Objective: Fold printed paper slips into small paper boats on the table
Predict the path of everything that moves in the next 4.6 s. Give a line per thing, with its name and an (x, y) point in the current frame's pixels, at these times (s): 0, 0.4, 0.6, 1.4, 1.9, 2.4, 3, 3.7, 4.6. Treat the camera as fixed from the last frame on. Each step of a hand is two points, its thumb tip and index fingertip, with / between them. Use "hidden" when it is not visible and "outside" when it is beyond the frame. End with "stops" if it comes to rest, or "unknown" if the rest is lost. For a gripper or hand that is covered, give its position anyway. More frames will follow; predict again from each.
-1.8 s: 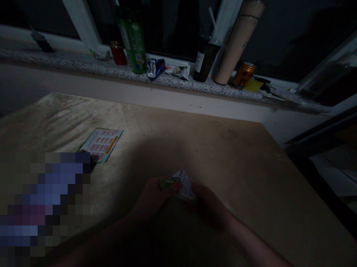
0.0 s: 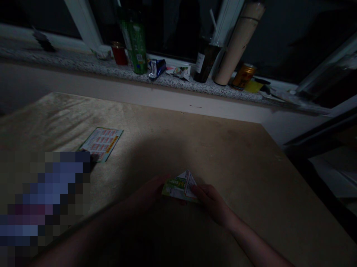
folded printed paper slip: (181, 188) (182, 188) (183, 192) (184, 191) (183, 192) (184, 190) (184, 189) (184, 180) (182, 176)
right hand: (191, 186)/(186, 202) (192, 185)/(189, 202) (192, 186)/(191, 203) (193, 186)/(191, 203) (193, 187)/(188, 203) (194, 187)/(190, 201) (195, 184)/(191, 199) (195, 183)/(202, 191) (193, 187)/(197, 174)

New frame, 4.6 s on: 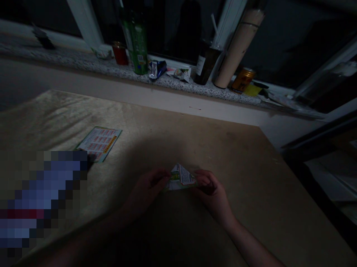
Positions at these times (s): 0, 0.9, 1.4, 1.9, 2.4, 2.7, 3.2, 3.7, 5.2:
folded printed paper slip: (180, 178) (173, 185) (173, 185) (175, 182) stops
left hand: (168, 177)/(170, 178) (168, 194)/(172, 182) (167, 195)/(170, 182) (168, 187)/(169, 187) (171, 184)/(169, 185) (173, 184)/(170, 184) (173, 192)/(177, 177) (181, 226)/(180, 187) (177, 231)/(175, 190)
right hand: (191, 189)/(195, 176) (186, 196)/(183, 190) (187, 194)/(183, 190) (187, 189)/(187, 189) (177, 187)/(181, 183) (178, 185)/(180, 183) (182, 185)/(179, 183) (183, 184)/(180, 184) (177, 216)/(176, 189)

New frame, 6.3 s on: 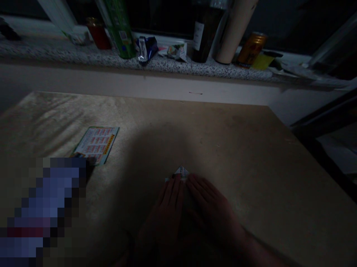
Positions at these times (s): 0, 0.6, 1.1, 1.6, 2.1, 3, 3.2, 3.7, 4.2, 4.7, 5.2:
left hand: (196, 228)/(186, 184) (196, 229)/(186, 184) (196, 229)/(186, 183) (195, 229)/(185, 183) (189, 203)/(183, 170) (185, 185)/(183, 164) (184, 182)/(185, 163) (185, 184)/(186, 166) (185, 185)/(187, 169) (183, 178)/(184, 174) (190, 184)/(191, 178)
right hand: (191, 208)/(186, 184) (197, 201)/(191, 183) (199, 203)/(191, 182) (199, 203)/(191, 183) (197, 212)/(192, 184) (190, 177)/(183, 163) (190, 178)/(183, 164) (191, 183)/(182, 169) (194, 180)/(197, 184) (196, 180)/(194, 183) (198, 188)/(189, 180)

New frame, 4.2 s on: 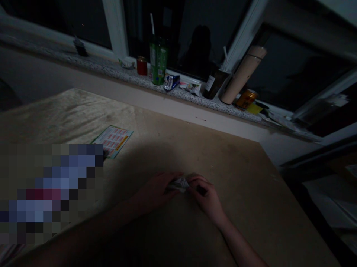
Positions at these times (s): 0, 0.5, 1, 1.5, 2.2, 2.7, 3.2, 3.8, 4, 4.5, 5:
folded printed paper slip: (181, 184) (183, 180) (178, 179) (179, 178) (176, 180) (175, 184) (176, 186) (175, 185) (176, 185) (174, 182) (175, 178)
left hand: (179, 192)/(183, 178) (180, 183)/(180, 182) (185, 188)/(186, 186) (182, 186)/(182, 183) (182, 191)/(181, 184) (183, 192)/(178, 194) (184, 201)/(178, 191) (184, 201)/(181, 193) (183, 200)/(181, 193) (181, 198)/(179, 192) (181, 184)/(180, 184)
right hand: (188, 188)/(189, 192) (190, 189)/(187, 191) (190, 195)/(184, 186) (187, 200)/(181, 193) (184, 197)/(185, 204) (184, 195)/(185, 207) (186, 191)/(187, 205) (184, 194)/(184, 206) (184, 196)/(185, 207) (184, 196)/(189, 208) (181, 198)/(185, 208)

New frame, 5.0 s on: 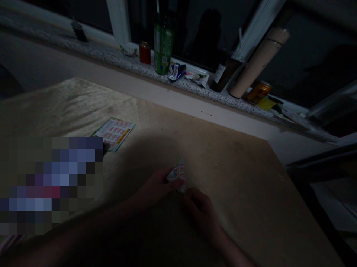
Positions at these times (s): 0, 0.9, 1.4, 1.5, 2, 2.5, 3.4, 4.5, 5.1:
folded printed paper slip: (178, 175) (179, 197) (173, 201) (170, 202) (168, 204) (174, 204) (174, 206) (178, 207) (183, 208)
left hand: (184, 181)/(183, 181) (186, 190)/(183, 202) (186, 190)/(182, 203) (185, 191)/(181, 202) (185, 189)/(181, 202) (186, 194)/(179, 207) (185, 191)/(181, 202) (186, 191)/(181, 201) (187, 195)/(187, 202)
right hand: (184, 196)/(188, 206) (189, 188)/(187, 190) (187, 191)/(185, 192) (187, 192)/(184, 192) (187, 196)/(184, 195) (190, 189)/(191, 202) (185, 192)/(185, 205) (190, 191)/(186, 203) (191, 188)/(188, 200)

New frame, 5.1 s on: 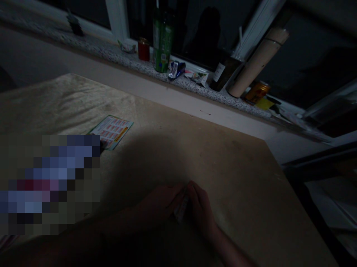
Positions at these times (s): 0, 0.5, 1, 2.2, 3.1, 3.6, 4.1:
folded printed paper slip: (181, 207) (180, 207) (181, 208) (186, 185) (185, 186) (188, 183) (181, 186)
left hand: (185, 194)/(185, 201) (186, 195)/(187, 200) (186, 194)/(188, 201) (182, 178)/(183, 183) (190, 197)/(195, 187) (186, 186)/(193, 175) (182, 183)/(188, 182)
right hand: (189, 187)/(186, 199) (188, 185)/(187, 200) (188, 188)/(188, 201) (191, 185)/(189, 175) (188, 188)/(189, 171) (189, 189)/(189, 174) (191, 192)/(187, 177)

